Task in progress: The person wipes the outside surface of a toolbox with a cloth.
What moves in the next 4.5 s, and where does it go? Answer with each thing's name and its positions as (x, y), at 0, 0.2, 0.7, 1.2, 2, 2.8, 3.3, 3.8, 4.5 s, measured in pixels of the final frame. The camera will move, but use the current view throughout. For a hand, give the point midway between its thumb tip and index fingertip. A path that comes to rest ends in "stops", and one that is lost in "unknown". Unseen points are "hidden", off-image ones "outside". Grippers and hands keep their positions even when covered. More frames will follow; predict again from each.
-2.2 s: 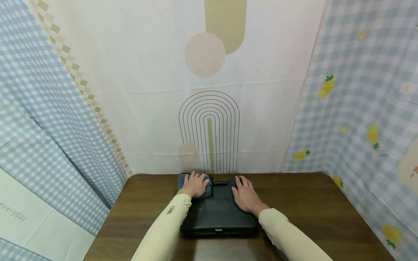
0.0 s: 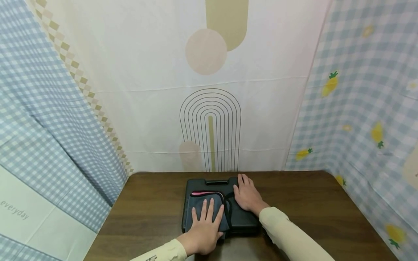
gray and pink cloth: (207, 212) (207, 213) (204, 215) (189, 215) (186, 213) (189, 184) (192, 182) (195, 181) (208, 180)
left hand: (227, 219) (227, 219) (221, 224) (201, 224) (192, 212) (193, 180) (197, 176) (201, 176) (223, 180)

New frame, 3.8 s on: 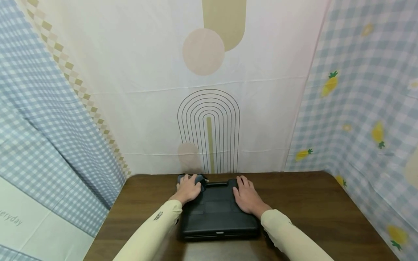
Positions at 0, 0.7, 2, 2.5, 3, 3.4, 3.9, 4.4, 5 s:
gray and pink cloth: (193, 183) (207, 182) (204, 212) (201, 216) (195, 210) (174, 207) (175, 206) stops
left hand: (200, 178) (223, 182) (222, 222) (215, 227) (193, 215) (173, 208) (174, 207) (175, 206) (174, 203)

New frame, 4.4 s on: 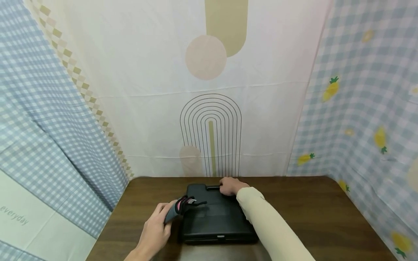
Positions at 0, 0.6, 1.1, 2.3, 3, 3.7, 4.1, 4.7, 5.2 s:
gray and pink cloth: (176, 208) (176, 205) (169, 202) (163, 201) stops
black plastic toolbox: (219, 213) (221, 213) (222, 202) (220, 197) (221, 212) stops
left hand: (176, 209) (176, 205) (167, 200) (159, 200) stops
right hand: (221, 186) (223, 186) (223, 173) (222, 187) (223, 230) (226, 238) (224, 235) (230, 190) (240, 177)

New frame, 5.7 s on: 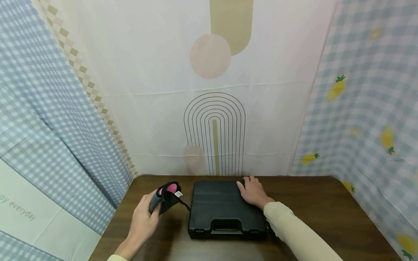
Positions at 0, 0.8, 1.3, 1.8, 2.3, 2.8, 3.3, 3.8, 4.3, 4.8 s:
gray and pink cloth: (165, 197) (189, 201) (191, 203) (192, 193) (196, 183) (198, 183) (208, 181) (216, 182) (216, 183) (217, 198)
left hand: (162, 195) (194, 197) (198, 198) (197, 186) (202, 177) (205, 178) (221, 178) (230, 179) (230, 182) (233, 202)

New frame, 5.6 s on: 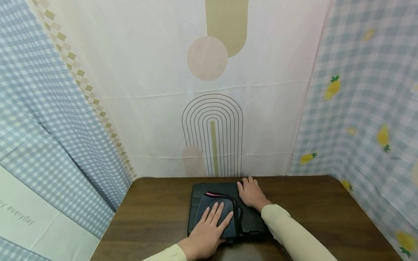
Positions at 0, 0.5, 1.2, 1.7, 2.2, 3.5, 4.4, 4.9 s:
gray and pink cloth: (216, 216) (204, 216) (190, 215) (191, 204) (196, 187) (204, 182) (213, 185) (215, 197)
left hand: (232, 227) (215, 227) (198, 218) (193, 202) (197, 184) (214, 180) (226, 185) (228, 201)

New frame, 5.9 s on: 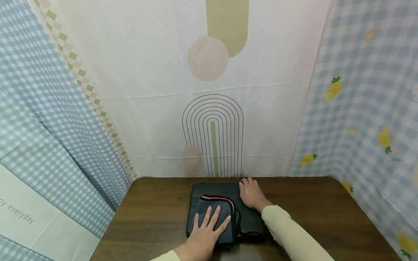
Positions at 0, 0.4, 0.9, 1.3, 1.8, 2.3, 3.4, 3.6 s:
gray and pink cloth: (215, 219) (205, 218) (194, 217) (192, 215) (194, 195) (198, 186) (209, 186) (212, 196)
left hand: (225, 232) (214, 229) (202, 224) (199, 214) (197, 192) (201, 182) (220, 190) (224, 201)

